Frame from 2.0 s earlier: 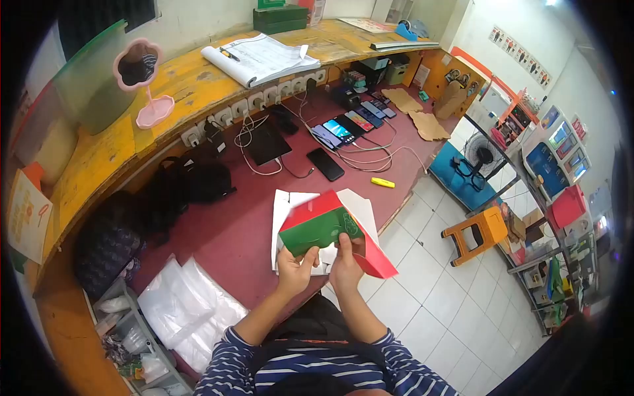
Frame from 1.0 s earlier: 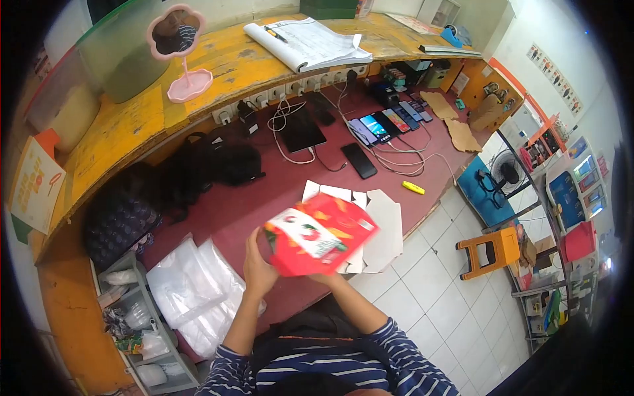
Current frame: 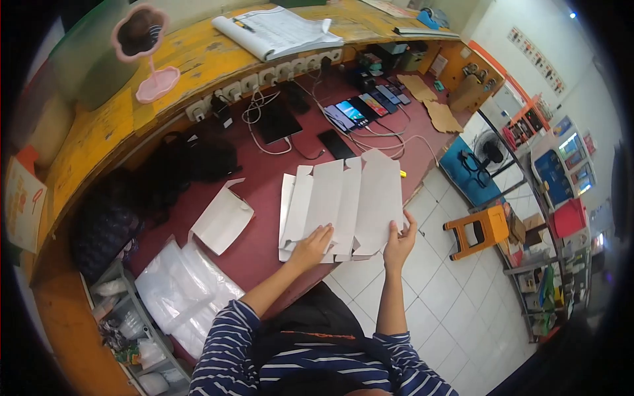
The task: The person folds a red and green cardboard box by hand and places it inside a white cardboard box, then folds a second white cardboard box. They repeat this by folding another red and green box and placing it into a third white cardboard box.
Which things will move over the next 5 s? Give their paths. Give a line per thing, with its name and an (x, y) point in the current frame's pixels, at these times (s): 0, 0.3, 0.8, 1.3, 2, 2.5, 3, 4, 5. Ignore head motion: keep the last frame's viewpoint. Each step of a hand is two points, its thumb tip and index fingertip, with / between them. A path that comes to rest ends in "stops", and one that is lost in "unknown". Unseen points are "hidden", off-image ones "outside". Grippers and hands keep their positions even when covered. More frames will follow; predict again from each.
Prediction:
red and green cardboard box: (347, 208) (340, 222) (339, 187) (335, 221) (332, 230) (333, 227) (334, 226) (341, 241) (348, 217)
left hand: (331, 249)/(331, 230) (316, 261)/(314, 255) (317, 213)/(320, 215) (331, 230)/(330, 218) (333, 240)/(330, 227) (330, 242)/(327, 224) (321, 241)/(324, 224) (291, 218)/(305, 215) (331, 242)/(331, 237)
right hand: (392, 222)/(402, 211) (379, 235)/(385, 224) (318, 261)/(316, 253) (392, 235)/(382, 227) (371, 239)/(371, 235) (365, 242)/(364, 238) (366, 243)/(367, 238) (391, 250)/(381, 241) (368, 241)/(372, 239)

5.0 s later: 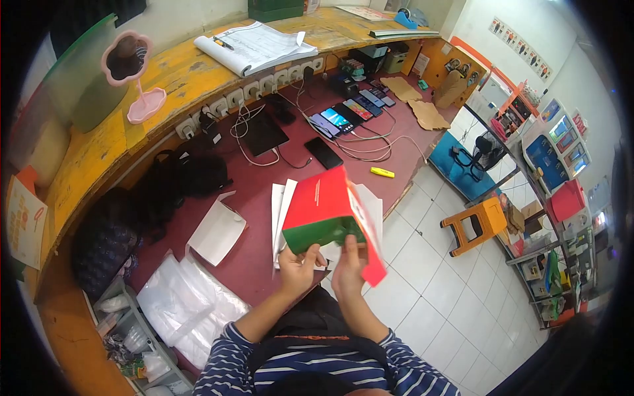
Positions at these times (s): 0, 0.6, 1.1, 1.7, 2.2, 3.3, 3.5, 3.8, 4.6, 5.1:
red and green cardboard box: (327, 216) (336, 220) (316, 232) (209, 234) (223, 233) (246, 241) (235, 240) (219, 239) stops
red and green cardboard box: (367, 210) (367, 210) (367, 210) (367, 210) (367, 210) (367, 210) (367, 210) (367, 210) (314, 202) (333, 236)
left hand: (315, 242)/(315, 238) (295, 238)/(301, 244) (274, 256)/(255, 238) (208, 276)/(208, 275) (217, 278)/(217, 274) (240, 277)/(224, 259) (234, 273)/(222, 262) (295, 272)/(291, 257) (310, 232)/(311, 226) (335, 252)/(337, 246)
right hand: (351, 240)/(355, 237) (340, 234)/(353, 218) (281, 256)/(286, 238) (204, 274)/(207, 270) (219, 268)/(222, 267) (249, 217)/(252, 208) (246, 213)/(248, 204) (300, 228)/(298, 225) (351, 252)/(344, 247) (358, 254)/(361, 247)

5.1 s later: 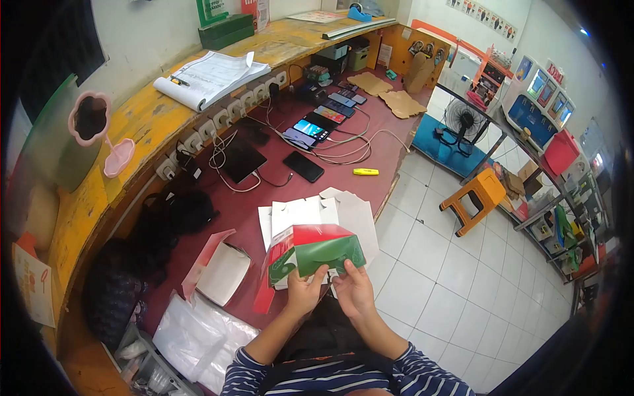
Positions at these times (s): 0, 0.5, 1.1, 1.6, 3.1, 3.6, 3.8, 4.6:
red and green cardboard box: (312, 252) (343, 234) (331, 268) (333, 239) (311, 260) (234, 272) (213, 277) (204, 276)
left hand: (322, 265)/(323, 260) (304, 262)/(311, 249) (273, 256)/(286, 250) (287, 274)/(305, 271) (295, 292)/(286, 295) (238, 315)/(230, 306) (225, 318)/(222, 313) (224, 313)/(222, 308)
right hand: (347, 263)/(348, 255) (350, 268)/(365, 249) (386, 256)/(371, 250) (359, 257)/(362, 242) (300, 267)/(307, 252) (242, 315)/(245, 311) (216, 321)/(219, 316) (215, 315)/(216, 310)

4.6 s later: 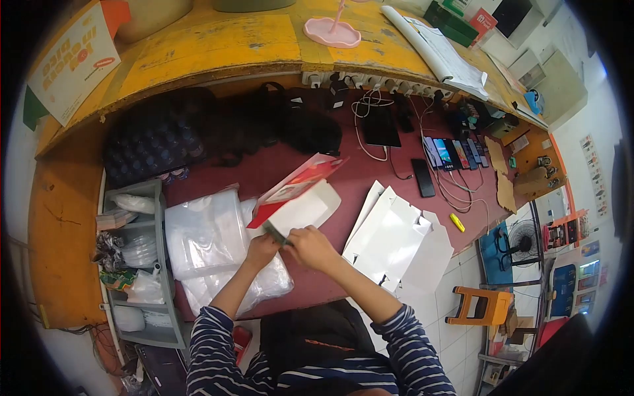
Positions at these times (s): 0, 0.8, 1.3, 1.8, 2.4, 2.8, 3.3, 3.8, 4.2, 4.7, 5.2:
red and green cardboard box: (299, 203) (311, 212) (319, 217) (314, 213) (317, 200) stops
red and green cardboard box: (398, 243) (398, 243) (398, 243) (398, 243) (398, 243) (413, 247) (415, 246) (426, 261) (445, 266) (440, 266) (404, 287)
left hand: (277, 245)/(280, 240) (285, 254)/(287, 251) (285, 250)/(280, 237) (301, 251)/(292, 240) (369, 274)/(376, 258) (395, 260)/(392, 260) (415, 270)/(419, 254) (429, 285)/(436, 264) (427, 257)/(442, 260) (432, 276)/(437, 268) (404, 252)/(403, 250)
right hand: (288, 249)/(293, 245) (291, 247)/(293, 246) (295, 229)/(298, 222) (338, 198)/(340, 198) (409, 255)/(400, 251) (389, 294)/(373, 296) (456, 294)/(451, 293) (443, 293)/(448, 293) (452, 300)/(464, 291) (427, 300)/(441, 290) (458, 308)/(451, 293)

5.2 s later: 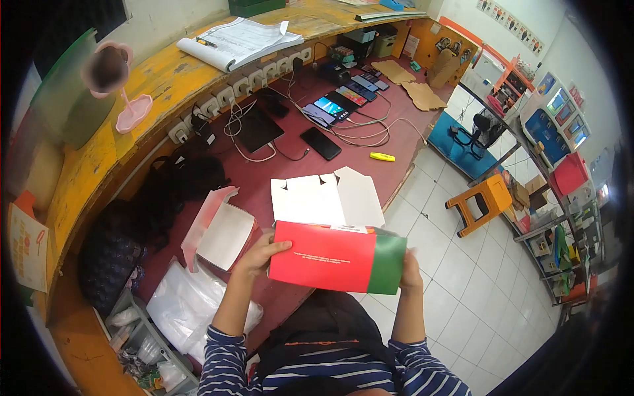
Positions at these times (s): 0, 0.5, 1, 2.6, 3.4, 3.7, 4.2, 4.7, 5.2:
red and green cardboard box: (335, 258) (357, 234) (334, 224) (313, 239) (209, 234) (215, 236) (226, 234) (228, 237) (218, 227)
left hand: (286, 237)/(297, 232) (309, 263)/(324, 253) (329, 253)/(329, 243) (285, 264)/(266, 244) (218, 280)/(218, 275) (222, 283)/(223, 279) (218, 273)/(212, 263) (242, 274)/(220, 257) (240, 264)/(223, 258)
right hand: (395, 249)/(383, 238) (367, 247)/(373, 232) (358, 244)/(358, 236) (285, 275)/(282, 255) (221, 271)/(225, 266) (227, 273)/(233, 271) (219, 265)/(225, 264) (238, 208)/(247, 205) (273, 194)/(270, 196)

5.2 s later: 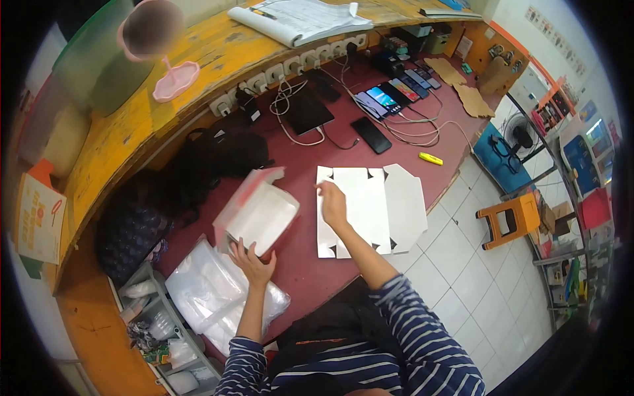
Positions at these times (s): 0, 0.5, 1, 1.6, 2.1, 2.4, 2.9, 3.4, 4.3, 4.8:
red and green cardboard box: (369, 210) (369, 210) (381, 209) (379, 213) (386, 199) (403, 230) (424, 228) (421, 239) (400, 241) (399, 235)
left hand: (277, 252)/(259, 245) (357, 249)/(358, 233) (363, 233)/(359, 232) (370, 235)/(369, 239) (382, 218)/(379, 206) (402, 248)/(401, 234) (380, 234)/(395, 221) (361, 220)/(380, 224) (392, 259)/(389, 248) (390, 257)/(389, 246)
right hand: (324, 184)/(319, 186) (388, 257)/(370, 264) (356, 276)/(355, 274) (368, 263)/(373, 251) (416, 247)/(403, 239) (438, 258)/(444, 262) (438, 267)/(449, 255) (390, 280)/(405, 260) (418, 258)/(423, 249) (408, 257)/(417, 251)

